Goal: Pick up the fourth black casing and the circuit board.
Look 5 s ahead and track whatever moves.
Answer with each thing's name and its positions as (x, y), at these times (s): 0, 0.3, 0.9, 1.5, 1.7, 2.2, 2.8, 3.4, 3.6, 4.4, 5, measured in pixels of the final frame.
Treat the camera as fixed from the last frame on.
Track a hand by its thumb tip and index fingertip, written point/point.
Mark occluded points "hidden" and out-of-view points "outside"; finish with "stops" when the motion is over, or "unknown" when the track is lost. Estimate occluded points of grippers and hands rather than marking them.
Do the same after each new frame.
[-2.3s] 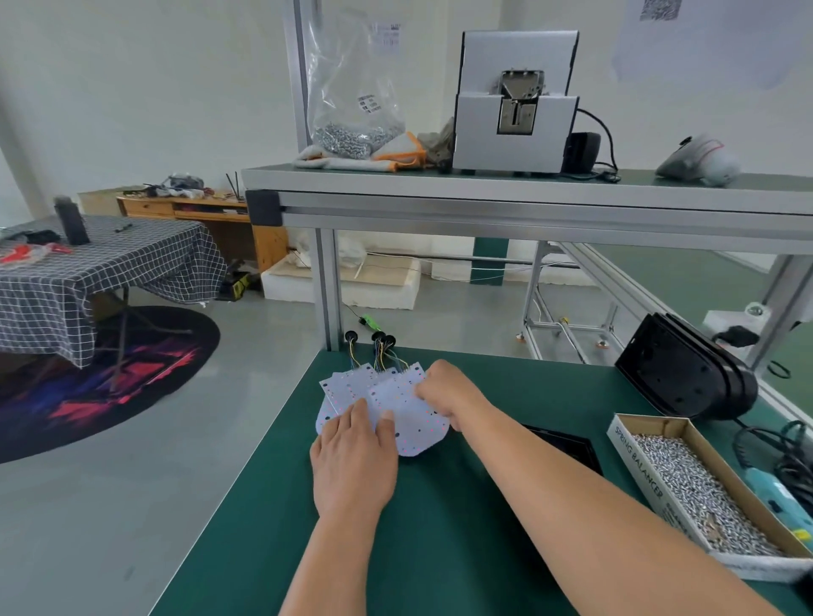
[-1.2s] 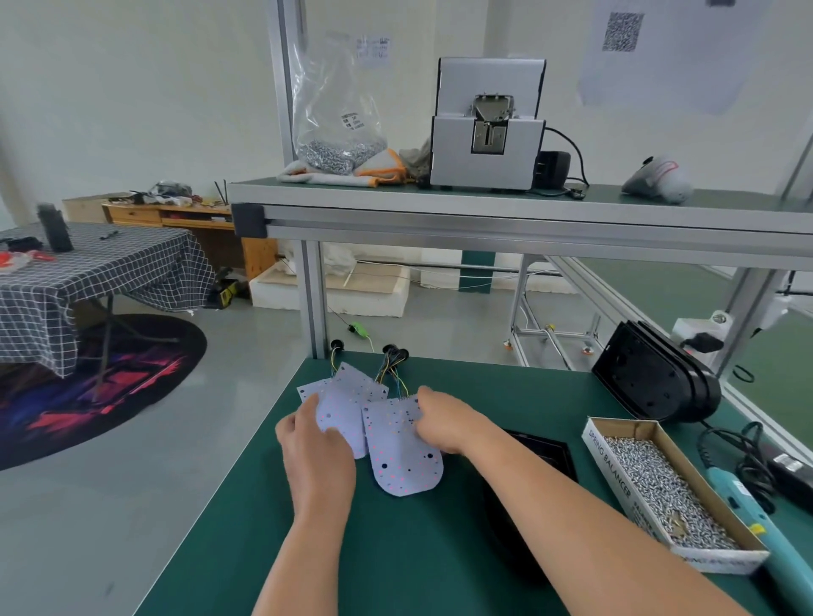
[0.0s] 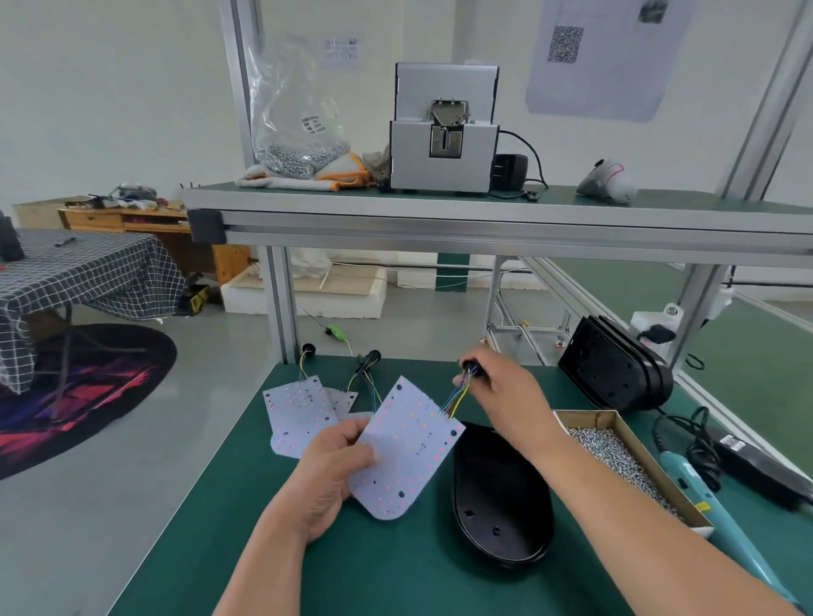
white LED circuit board with black cable: (404, 448) (404, 443) (405, 440) (347, 403) (328, 396) (364, 402) (448, 443) (475, 454) (491, 461) (451, 440) (467, 444)
black plastic casing: (502, 495) (502, 495) (502, 495) (502, 495) (502, 495) (502, 495) (502, 495) (502, 495) (502, 495) (570, 517) (582, 535)
left hand: (377, 460)/(392, 432) (388, 434)/(402, 430) (386, 430)/(400, 428) (344, 403)/(365, 405) (328, 401)/(345, 402) (352, 405)/(371, 398) (432, 433)/(448, 429) (462, 438)/(458, 447) (476, 446)/(473, 448) (439, 437)/(451, 440) (450, 435)/(461, 428)
right hand: (458, 381)/(463, 372) (443, 422)/(434, 412) (446, 443)/(448, 461) (515, 414)/(507, 409) (553, 408)/(543, 404) (579, 391)/(565, 396) (541, 427)/(536, 422) (537, 417)/(532, 421) (550, 412)/(545, 418) (530, 426)/(523, 426) (509, 452)/(503, 443)

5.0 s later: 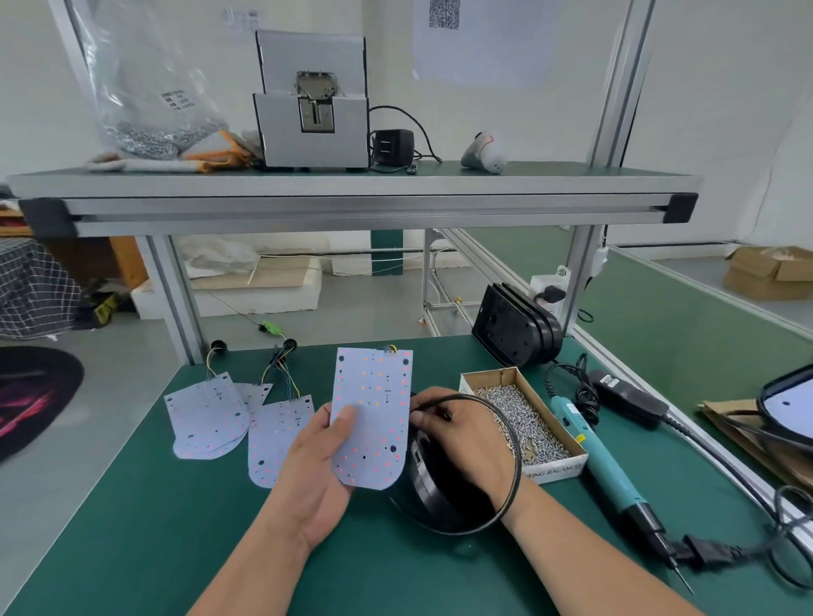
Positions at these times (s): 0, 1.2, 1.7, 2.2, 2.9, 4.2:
white LED circuit board with black cable: (372, 417) (375, 432) (390, 415) (399, 400) (429, 385) (448, 403)
black plastic casing: (438, 476) (417, 484) (429, 487) (419, 490) (442, 474) (434, 471)
left hand: (352, 410)/(368, 402) (358, 415)/(358, 423) (338, 402)/(368, 397) (372, 432)/(388, 418) (378, 405)/(385, 434) (371, 465)/(398, 458)
right hand: (415, 417)/(407, 410) (434, 399)/(399, 405) (428, 409)/(420, 411) (435, 402)/(435, 409) (463, 385)/(454, 384) (469, 391)/(447, 383)

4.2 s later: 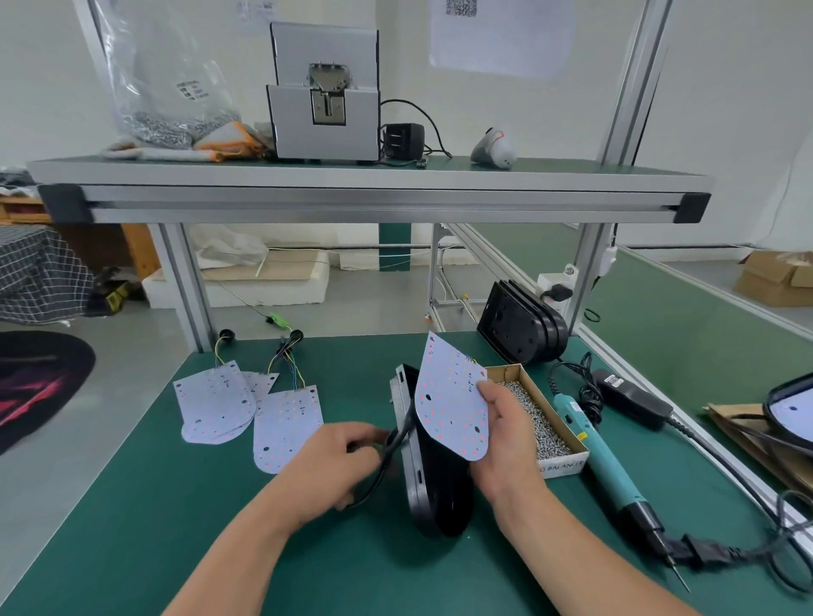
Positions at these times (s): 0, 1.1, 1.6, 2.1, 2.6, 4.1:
white LED circuit board with black cable: (451, 396) (460, 405) (455, 405) (461, 404) (449, 424) (413, 473)
black plastic casing: (434, 460) (439, 456) (435, 461) (431, 451) (416, 458) (369, 430)
left hand: (374, 454)/(400, 448) (323, 394)/(318, 405) (396, 430)/(392, 445) (336, 408)/(349, 402) (388, 413)/(370, 414) (327, 402)/(318, 403)
right hand: (472, 386)/(451, 376) (481, 382)/(464, 376) (473, 386)/(452, 380) (480, 382)/(464, 377) (467, 388)/(442, 387) (361, 380)/(375, 387)

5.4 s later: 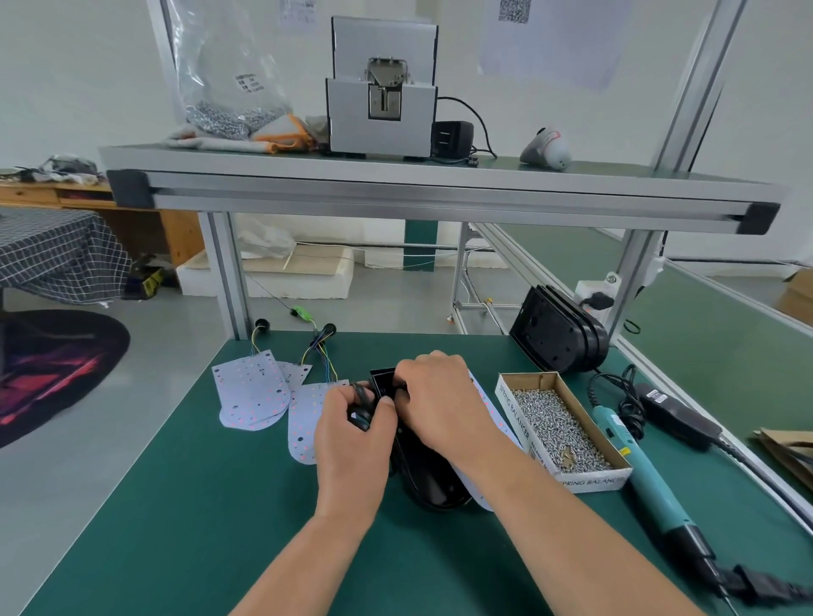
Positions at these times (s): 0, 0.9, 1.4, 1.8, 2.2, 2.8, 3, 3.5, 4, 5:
white LED circuit board with black cable: (489, 438) (489, 438) (489, 438) (482, 439) (476, 439) (453, 433) (450, 440) (449, 446) (468, 487) (456, 479)
black plastic casing: (424, 451) (427, 440) (426, 439) (419, 427) (421, 434) (443, 445) (440, 445) (439, 446) (454, 486) (444, 476)
left hand: (383, 401)/(373, 403) (391, 394)/(384, 391) (392, 395)/(384, 393) (376, 394)/(369, 396) (383, 393)/(374, 398) (397, 402)/(391, 407) (397, 402)/(387, 409) (397, 409)/(384, 411) (429, 425)/(413, 420) (414, 422)/(399, 413)
right hand: (402, 388)/(403, 391) (409, 374)/(416, 387) (416, 376)/(415, 384) (406, 390)/(407, 365) (469, 407)/(484, 415) (465, 398)/(472, 395) (458, 403)/(467, 403) (454, 411)/(468, 379) (472, 397)/(457, 387) (462, 432)/(437, 428)

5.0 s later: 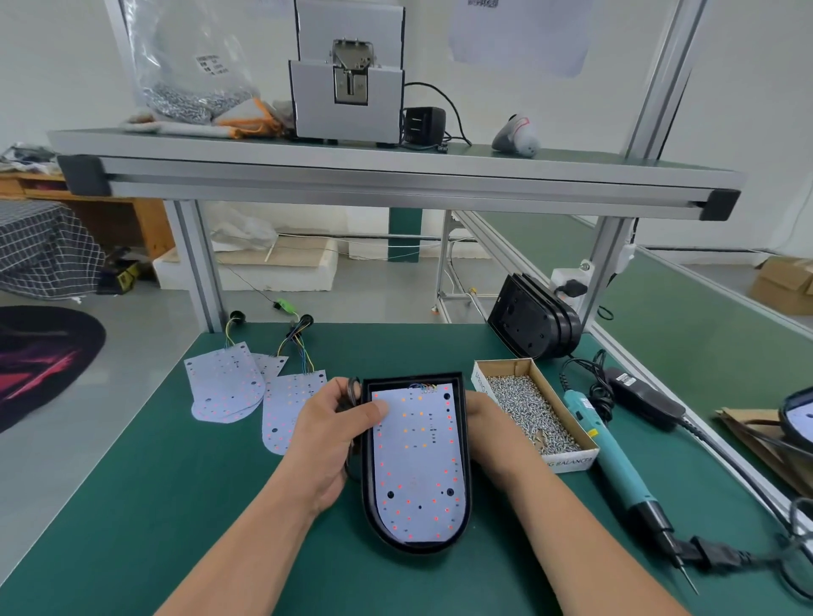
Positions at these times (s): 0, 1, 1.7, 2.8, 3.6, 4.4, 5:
white LED circuit board with black cable: (417, 464) (419, 455) (420, 450) (470, 409) (425, 457) (425, 463) (429, 456)
black plastic casing: (417, 462) (418, 454) (420, 449) (472, 405) (425, 454) stops
left hand: (386, 410)/(373, 402) (386, 407)/(384, 396) (382, 399)/(379, 393) (368, 394)/(350, 409) (367, 396)/(369, 380) (410, 453)/(371, 378) (388, 410)/(361, 370)
right hand: (435, 419)/(410, 415) (429, 399)/(427, 382) (426, 421)/(425, 392) (479, 384)/(470, 364) (435, 430)/(431, 398) (427, 430)/(453, 391) (567, 399)/(576, 404)

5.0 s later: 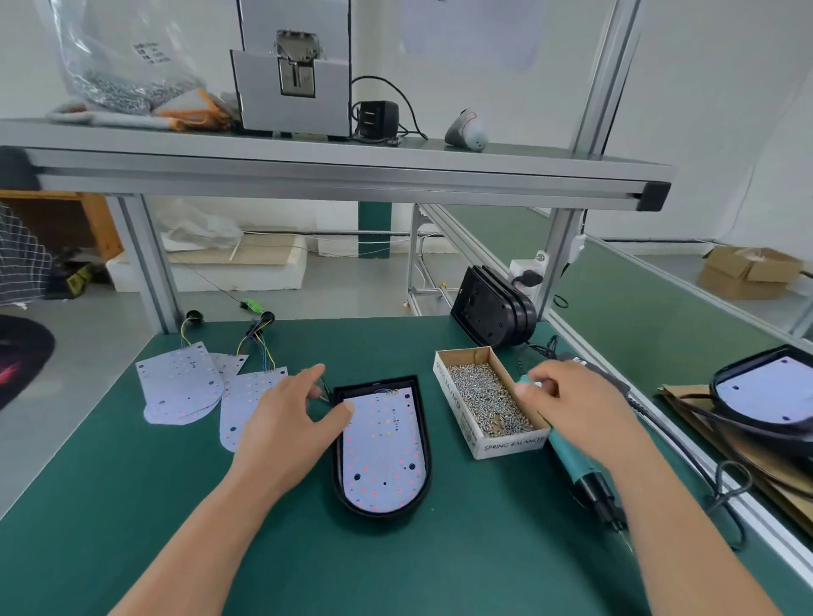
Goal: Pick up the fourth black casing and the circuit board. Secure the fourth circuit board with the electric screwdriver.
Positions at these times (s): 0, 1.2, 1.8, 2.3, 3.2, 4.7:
teal electric screwdriver: (574, 457) (591, 422) (584, 404) (603, 411) (602, 410) (522, 366)
left hand: (348, 402)/(320, 364) (298, 384)/(281, 420) (436, 413)/(440, 416) (479, 415)/(493, 424) (478, 416)/(488, 425) (358, 392)/(360, 392)
right hand: (519, 382)/(528, 386) (571, 418)/(570, 419) (562, 377)/(558, 387) (579, 377)/(582, 383) (578, 376)/(582, 384) (516, 326)/(506, 327)

